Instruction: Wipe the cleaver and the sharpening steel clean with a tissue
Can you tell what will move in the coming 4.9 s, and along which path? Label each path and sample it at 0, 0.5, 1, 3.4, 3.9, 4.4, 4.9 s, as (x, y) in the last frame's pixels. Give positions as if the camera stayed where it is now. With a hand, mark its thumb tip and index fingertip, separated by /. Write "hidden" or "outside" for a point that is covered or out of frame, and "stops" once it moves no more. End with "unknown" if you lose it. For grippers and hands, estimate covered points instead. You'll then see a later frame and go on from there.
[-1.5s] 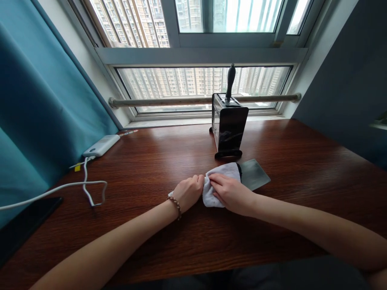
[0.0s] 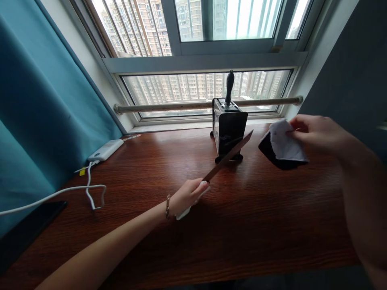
cleaver with white-wrapped handle: (220, 165) (212, 162) (217, 159) (228, 176) (228, 180) stops
white and black wiping cloth: (282, 147) (253, 155) (221, 193) hidden (263, 168) stops
left hand: (209, 183)/(203, 193) (220, 207)/(206, 208) (220, 209)/(207, 211) (221, 222)/(206, 215) (217, 216)/(205, 213) (216, 214)/(206, 211) (215, 213)/(209, 211)
right hand: (287, 135)/(285, 131) (257, 153)/(259, 146) (225, 200)/(218, 198) unknown

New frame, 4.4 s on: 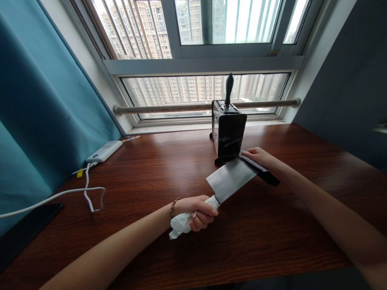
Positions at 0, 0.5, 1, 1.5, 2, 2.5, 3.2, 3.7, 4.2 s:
cleaver with white-wrapped handle: (227, 182) (228, 182) (228, 180) (229, 172) (224, 183) (226, 181) (220, 190) stops
white and black wiping cloth: (260, 170) (260, 172) (263, 162) (230, 181) (246, 168) (254, 148) (236, 169) (250, 168) (249, 170)
right hand: (241, 152)/(246, 162) (241, 155)/(247, 165) (251, 145)/(256, 155) (218, 196)/(225, 196) (243, 156)/(241, 162) (272, 135)/(254, 132) (226, 178)/(238, 176) (222, 184)/(221, 169) (228, 181)/(227, 180)

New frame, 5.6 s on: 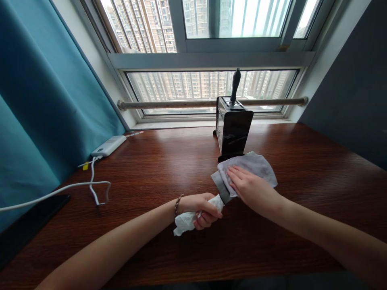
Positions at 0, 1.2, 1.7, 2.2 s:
cleaver with white-wrapped handle: (221, 188) (231, 177) (230, 173) (221, 167)
white and black wiping cloth: (250, 169) (260, 161) (260, 154) (239, 175)
left hand: (222, 218)/(208, 213) (224, 223)/(211, 215) (223, 220)/(209, 215) (222, 210)/(213, 206)
right hand: (232, 182)/(226, 172) (256, 142)/(261, 152) (261, 138)/(263, 148) (241, 161)/(240, 163)

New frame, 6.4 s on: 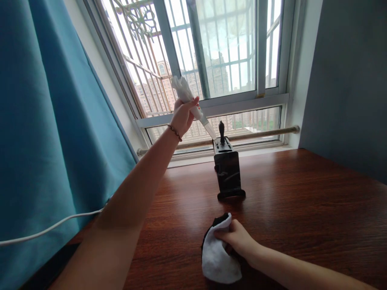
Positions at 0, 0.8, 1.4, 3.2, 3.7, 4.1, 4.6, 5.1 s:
white and black wiping cloth: (218, 251) (218, 251) (218, 251) (218, 245) (214, 212) (226, 201) (243, 213) (241, 217)
black-handled sharpening steel: (222, 133) (222, 133) (222, 133) (212, 87) (210, 169) (217, 189) (238, 205) (235, 213)
right hand: (215, 234)/(216, 232) (215, 234)/(216, 233) (215, 236)/(216, 235) (214, 238)/(216, 235) (224, 212)/(219, 206) (232, 196)/(231, 193) (240, 205)/(240, 201) (240, 204)/(239, 200)

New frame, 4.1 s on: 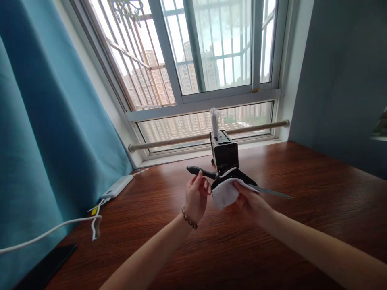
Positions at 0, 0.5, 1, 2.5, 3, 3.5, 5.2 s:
white and black wiping cloth: (230, 188) (245, 198) (243, 202) hidden (267, 177) (267, 177) hidden
black-handled sharpening steel: (221, 178) (240, 192) (237, 199) (240, 196) (240, 198) stops
left hand: (204, 172)/(204, 183) (226, 214)/(228, 206) (225, 207)/(229, 221) (228, 215)/(224, 217) (224, 213)/(227, 226) (223, 213)/(225, 223) (222, 211)/(223, 227)
right hand: (236, 183)/(234, 180) (242, 191)/(241, 188) (243, 190)/(241, 188) unknown

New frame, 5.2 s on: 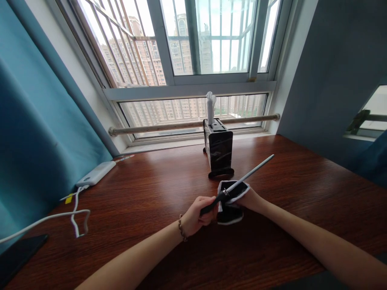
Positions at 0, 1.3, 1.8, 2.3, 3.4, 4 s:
black-handled sharpening steel: (236, 184) (238, 185) (229, 182) (224, 177) (238, 181) (228, 179)
left hand: (215, 197)/(215, 212) (220, 205)/(218, 208) (215, 199)/(215, 206) (222, 209)/(219, 205) (227, 217)/(225, 213) (228, 220)/(223, 223)

